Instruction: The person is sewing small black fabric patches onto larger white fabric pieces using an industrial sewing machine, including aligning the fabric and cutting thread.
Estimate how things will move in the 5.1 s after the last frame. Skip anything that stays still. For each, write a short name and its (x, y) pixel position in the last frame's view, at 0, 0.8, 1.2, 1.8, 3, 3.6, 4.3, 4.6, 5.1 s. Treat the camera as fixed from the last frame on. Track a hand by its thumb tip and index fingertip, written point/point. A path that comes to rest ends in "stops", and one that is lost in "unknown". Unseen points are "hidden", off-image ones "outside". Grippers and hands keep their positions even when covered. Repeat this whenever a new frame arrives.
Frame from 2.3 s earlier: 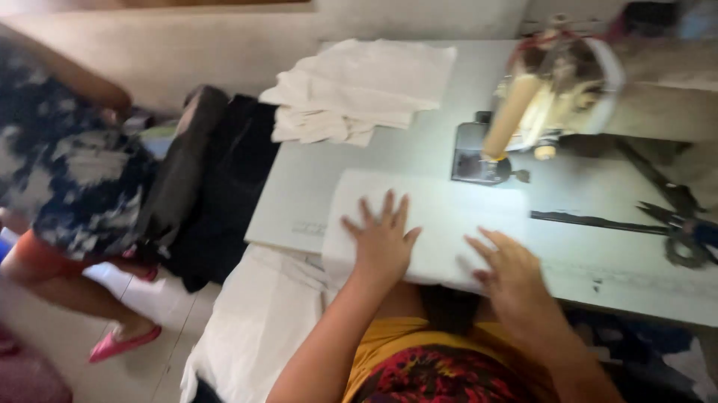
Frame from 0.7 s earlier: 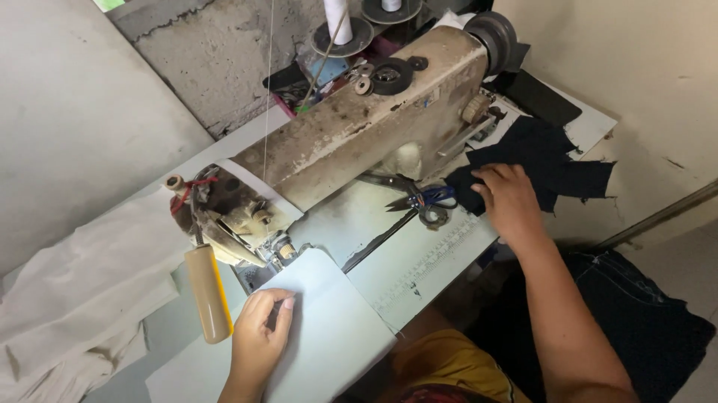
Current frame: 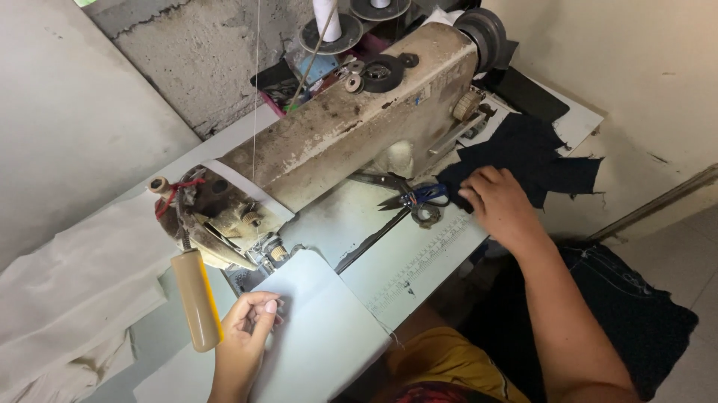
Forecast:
white fabric piece: (286, 338) (286, 338) (286, 338) (286, 338) (305, 345) (302, 348) (313, 333) stops
black fabric patch: hidden (485, 177) (490, 171) (292, 315) (239, 340) (239, 338) (240, 331) (232, 321) (224, 313)
left hand: (271, 304)/(279, 300) (278, 306)/(287, 302) (273, 308)/(284, 303) (278, 308)/(286, 316) (189, 396)/outside (195, 391)/outside (293, 335)/(281, 300) (283, 324)/(279, 293) (276, 315)/(276, 289)
right hand: (465, 193)/(464, 186) (480, 164)/(485, 168) (498, 150)/(513, 161) (314, 271)/(304, 282) (280, 302)/(278, 303) (286, 301)/(280, 295) (316, 288)/(302, 290) (317, 268)/(289, 271) (339, 260)/(313, 258)

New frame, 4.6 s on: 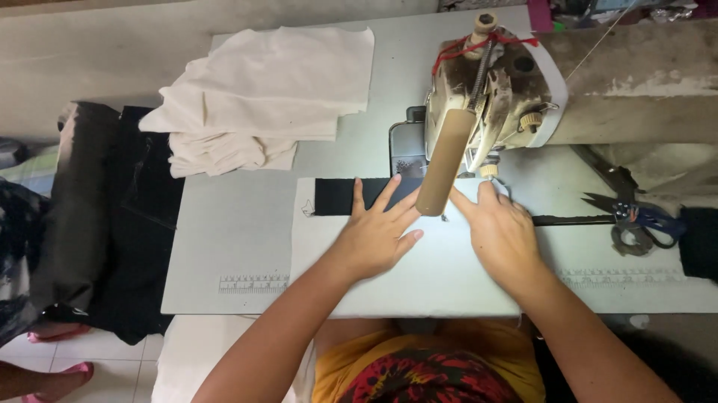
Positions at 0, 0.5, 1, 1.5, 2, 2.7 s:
white fabric piece: (415, 252) (417, 255) (411, 256) (414, 257) (529, 240) (549, 233)
black fabric patch: (379, 197) (378, 186) (376, 172) (377, 168) (409, 237) (423, 239)
left hand: (422, 231)/(428, 203) (421, 220)/(426, 197) (425, 199)/(433, 170) (427, 191)/(423, 159) (429, 231)/(432, 189) (425, 231)/(435, 205)
right hand: (479, 208)/(446, 191) (502, 215)/(476, 195) (441, 339)/(450, 311) (431, 349)/(421, 348) (506, 267)/(496, 243) (473, 285)/(449, 272)

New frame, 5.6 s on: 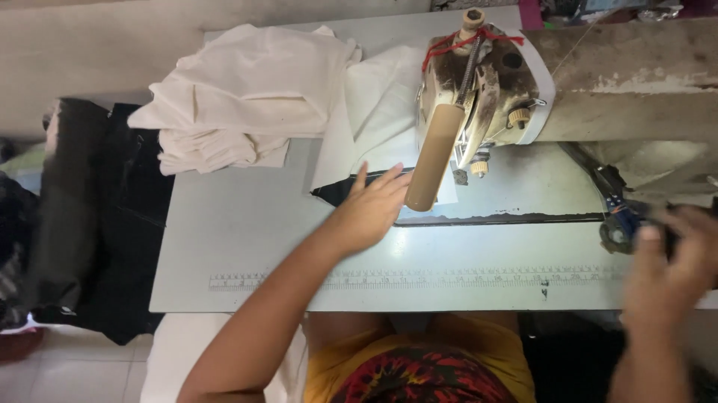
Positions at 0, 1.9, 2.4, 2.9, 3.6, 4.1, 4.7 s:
black fabric patch: (359, 188) (368, 170) stops
white fabric piece: (247, 84) (267, 88) (260, 101) (344, 221) (387, 280) (374, 289) (419, 252)
left hand: (382, 203)/(420, 183) (241, 61)/(244, 61) (294, 138)/(306, 114) (376, 265)/(378, 235) (435, 245)/(440, 234) (418, 277)/(432, 241) (416, 240)/(445, 224)
right hand: (655, 230)/(665, 220) (597, 217)/(594, 218) (590, 228)/(590, 225) (590, 244)/(585, 232) (479, 352)/(462, 355) (425, 283)/(434, 242) (689, 264)/(711, 236)

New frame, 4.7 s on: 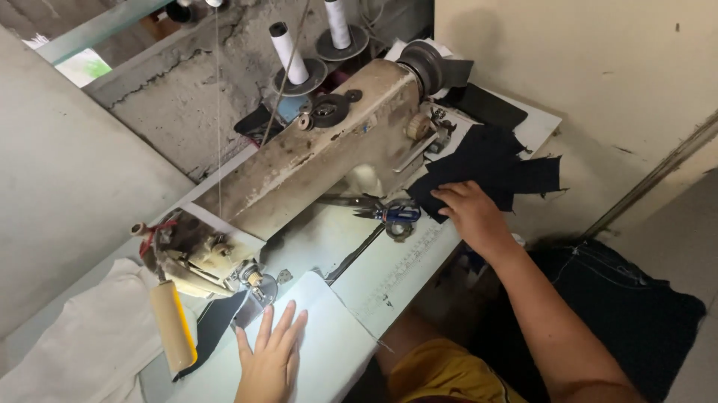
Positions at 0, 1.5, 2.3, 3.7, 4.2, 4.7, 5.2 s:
white fabric piece: (303, 353) (296, 380) (292, 381) outside outside (265, 400) (340, 340)
black fabric patch: (454, 185) (279, 330) (275, 328) (217, 356) (212, 351) (203, 343) (230, 359)
left hand: (293, 346)/(304, 315) (270, 328)/(264, 323) (268, 339)/(255, 326) (259, 352)/(262, 326) (255, 346)/(254, 311) (245, 333)/(247, 302) (266, 334)/(261, 327)
right hand: (443, 213)/(433, 191) (327, 284)/(316, 271) (317, 309)/(311, 301) (299, 296)/(277, 304) (326, 341)/(330, 349) outside (403, 290)/(437, 292)

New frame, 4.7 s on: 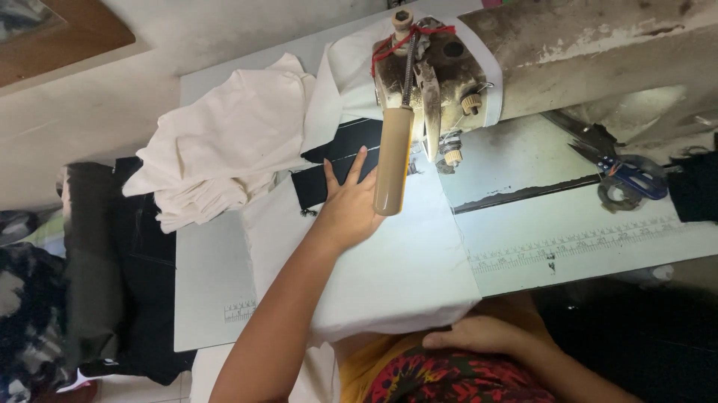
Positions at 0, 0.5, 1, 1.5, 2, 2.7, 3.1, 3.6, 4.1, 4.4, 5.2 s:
white fabric piece: (361, 255) (452, 252) (523, 210) (524, 209) (520, 214) (519, 187) (515, 172) (497, 171) (441, 162) (439, 164) (364, 133)
black fabric patch: (348, 179) (358, 207) (409, 234) (407, 234) (399, 208) (392, 162) (380, 144) (376, 133) (373, 195) (372, 188) (390, 169)
blue-handled thread snips: (623, 172) (623, 172) (623, 172) (623, 172) (623, 172) (623, 172) (623, 172) (623, 172) (623, 172) (608, 169) (517, 198)
left hand: (390, 195)/(400, 166) (405, 208)/(394, 196) (408, 225)/(414, 194) (403, 235)/(419, 206) (408, 254)/(422, 236) (387, 207)/(405, 200) (380, 186)/(396, 181) (403, 162)/(404, 119) (387, 220)/(409, 198) (391, 209)/(412, 197) (397, 181)/(376, 148)
right hand: (425, 341)/(427, 321) (563, 253)/(597, 278) (459, 285)/(442, 261) (483, 287)/(442, 271) (501, 265)/(438, 245) (472, 193)/(424, 198) (474, 181)/(450, 177) (566, 216)/(540, 198) (558, 212)/(545, 195) (589, 177)/(594, 155) (510, 214)/(528, 207)

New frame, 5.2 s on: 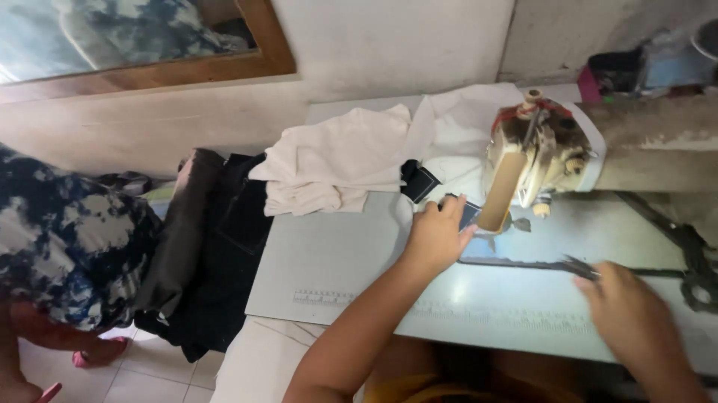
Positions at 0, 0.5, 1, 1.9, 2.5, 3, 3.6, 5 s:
white fabric piece: (454, 118) (454, 118) (454, 118) (454, 118) (454, 118) (451, 184) (449, 190) hidden
black fabric patch: (418, 180) (418, 180) (418, 180) (418, 180) (418, 180) (467, 244) (490, 253) hidden
white fabric piece: (454, 179) (439, 210) (403, 265) (390, 327) (404, 320) (419, 311) (438, 309) outside
black fabric patch: (469, 215) (459, 227) (297, 273) (393, 286) (412, 281) (416, 275) (420, 267) outside
blue-handled thread snips: (589, 272) (502, 217) (486, 275) (492, 291) (482, 273) (490, 291) (528, 290) hidden
left hand: (474, 227)/(460, 194) (472, 237)/(453, 231) (364, 267)/(355, 249) (449, 293)/(427, 238) (440, 288)/(419, 263) (465, 266)/(464, 271) (440, 265)/(460, 266) outside
right hand: (579, 286)/(598, 285) (486, 227)/(491, 229) (471, 286)/(483, 270) (499, 294)/(505, 304) (477, 277)/(473, 277) (479, 291)/(490, 300) (536, 298)/(542, 304) unknown

